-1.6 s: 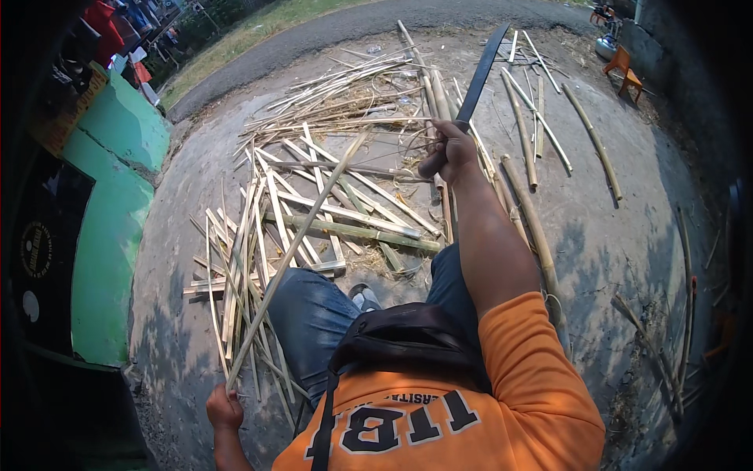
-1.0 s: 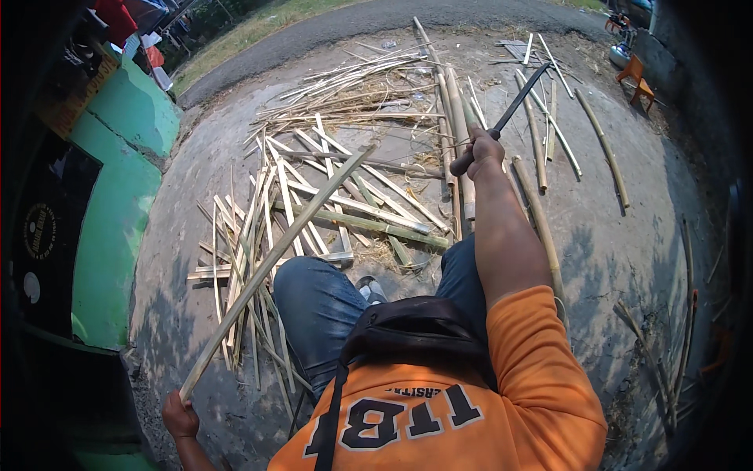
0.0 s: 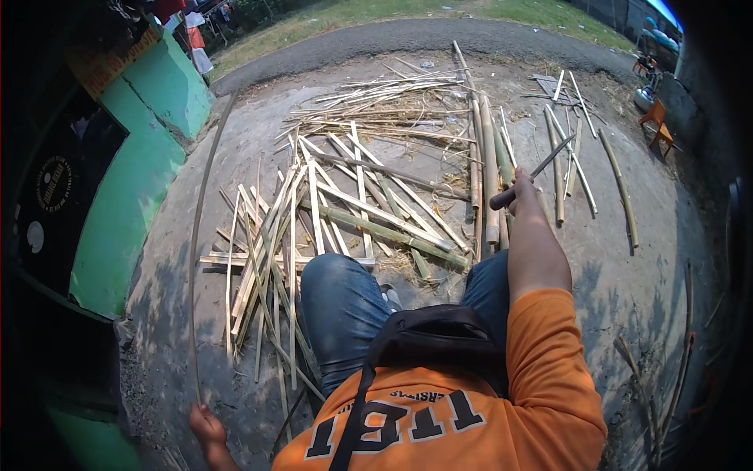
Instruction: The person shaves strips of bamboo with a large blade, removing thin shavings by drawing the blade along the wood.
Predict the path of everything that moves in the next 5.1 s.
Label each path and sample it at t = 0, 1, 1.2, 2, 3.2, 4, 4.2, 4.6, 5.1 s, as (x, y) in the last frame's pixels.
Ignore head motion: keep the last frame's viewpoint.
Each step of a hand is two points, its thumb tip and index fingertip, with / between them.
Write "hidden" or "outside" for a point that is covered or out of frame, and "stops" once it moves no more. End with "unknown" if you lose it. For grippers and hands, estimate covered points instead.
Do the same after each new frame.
long flat bamboo strip: (194, 241) (345, 193) (346, 190) (351, 201) (359, 207) (357, 215) stops
machete: (539, 168) (503, 108) (500, 112) (385, 144) (349, 224) (354, 213) (337, 237) (335, 224) (336, 238)
left hand: (203, 402)/(206, 405) (310, 341)/(320, 353) (309, 338)/(320, 352) (309, 337)/(318, 352) (319, 338)/(320, 351) stops
right hand: (521, 163)/(519, 176) (491, 153)/(497, 160) (488, 154)/(496, 160) (438, 192)/(449, 187) (417, 223)/(418, 221) (421, 206)/(427, 204) (409, 235)/(417, 232) stops

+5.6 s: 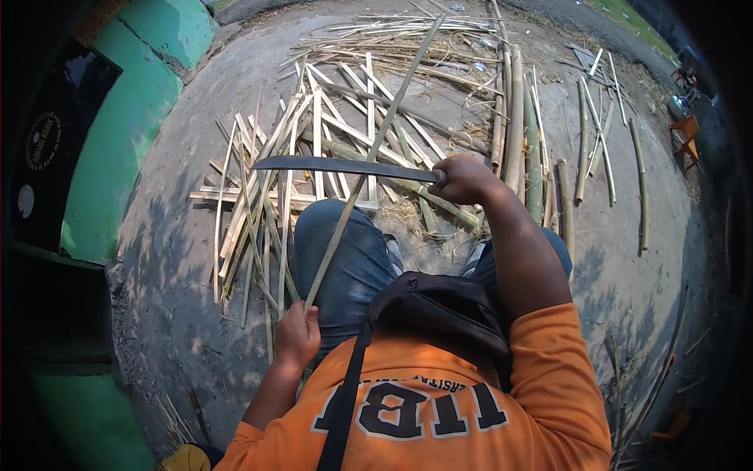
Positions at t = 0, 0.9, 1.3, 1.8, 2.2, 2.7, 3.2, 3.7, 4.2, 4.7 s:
long flat bamboo strip: (372, 155) (368, 159) (373, 161) (379, 151) (377, 152) (380, 165) (383, 166) (380, 165) (386, 170) (387, 166)
machete: (351, 166) (381, 117) (424, 92) (509, 64) (446, 62) (382, 132) (381, 131) (372, 133) (373, 150) (367, 146)
right hand: (437, 184)/(445, 182) (445, 161)/(448, 165) (469, 145)/(473, 147) (491, 114)/(495, 126) (472, 130)/(484, 133) (447, 178)/(453, 172) (457, 168)/(461, 165) (449, 171)/(455, 168) (457, 176)/(463, 170) (453, 171)/(455, 171)

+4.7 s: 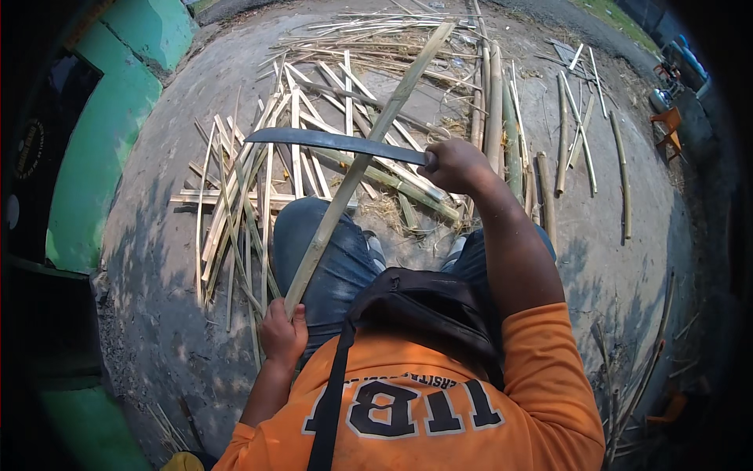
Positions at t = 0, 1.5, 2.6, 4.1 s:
long flat bamboo strip: (362, 161) (359, 166) (356, 166) (347, 165)
machete: (342, 142) (331, 166) (312, 194) (293, 227)
right hand: (430, 164)/(431, 164) (422, 168)/(422, 169) (408, 192)/(404, 190) (382, 208)/(385, 207)

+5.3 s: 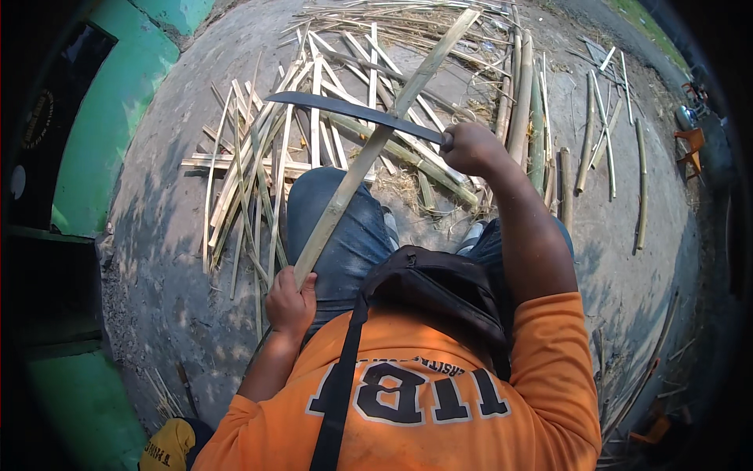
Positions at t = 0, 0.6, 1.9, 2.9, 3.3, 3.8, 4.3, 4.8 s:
long flat bamboo strip: (376, 141) hidden (386, 124) (392, 136) (388, 126) (383, 121) (384, 128) (385, 128)
machete: (362, 113) (364, 111) (352, 122) (424, 60) (346, 153) (353, 115) (411, 55) (411, 66)
right hand: (445, 141)/(447, 144) (448, 141)/(449, 140) (441, 147)/(441, 148) (472, 115)/(473, 119) (446, 137)/(449, 139) (445, 136)/(450, 137) (458, 115)/(471, 122) (455, 125)/(468, 130)

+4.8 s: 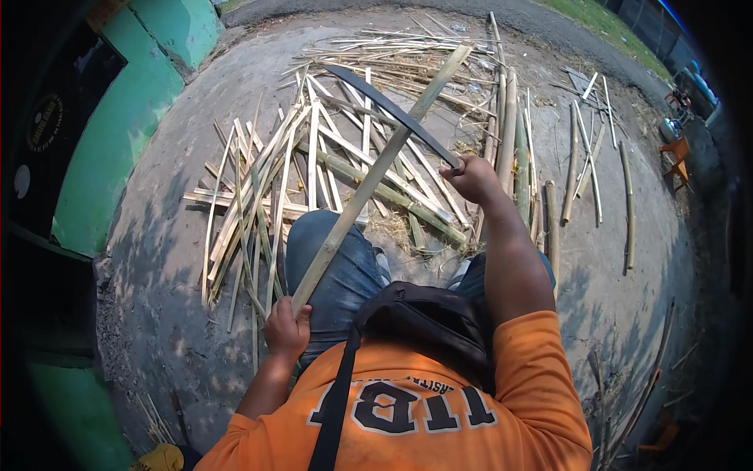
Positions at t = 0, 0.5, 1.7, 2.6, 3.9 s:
long flat bamboo strip: (376, 173) (373, 170) (381, 169) (395, 164) (390, 172)
machete: (400, 114) (359, 148) (352, 167) (424, 99) (449, 102)
right hand: (440, 169)/(453, 173) (432, 175)/(442, 174) (441, 168)/(445, 169) (482, 144)/(488, 147) (493, 148)/(497, 151)

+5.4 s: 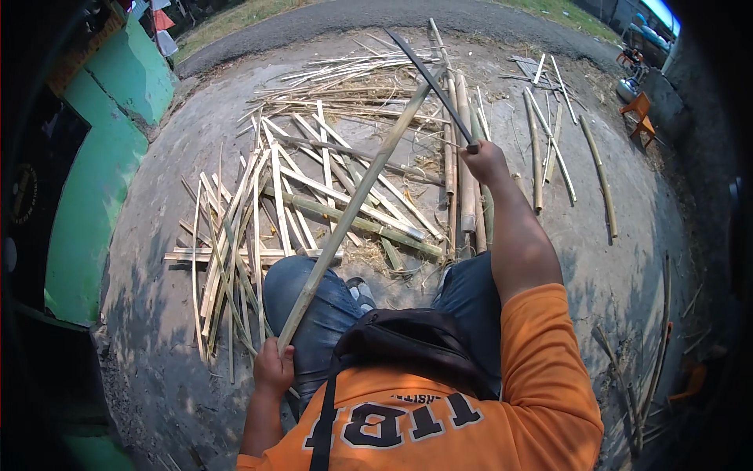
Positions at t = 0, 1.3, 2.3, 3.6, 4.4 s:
long flat bamboo strip: (353, 210) (352, 197) (336, 191) (340, 207) (342, 195)
machete: (438, 89) (317, 234) (321, 162) (334, 167) (313, 220)
right hand: (456, 149)/(466, 151) (396, 201)/(400, 200) (405, 182)/(409, 186) (415, 185)/(420, 187) (400, 190)/(403, 192)

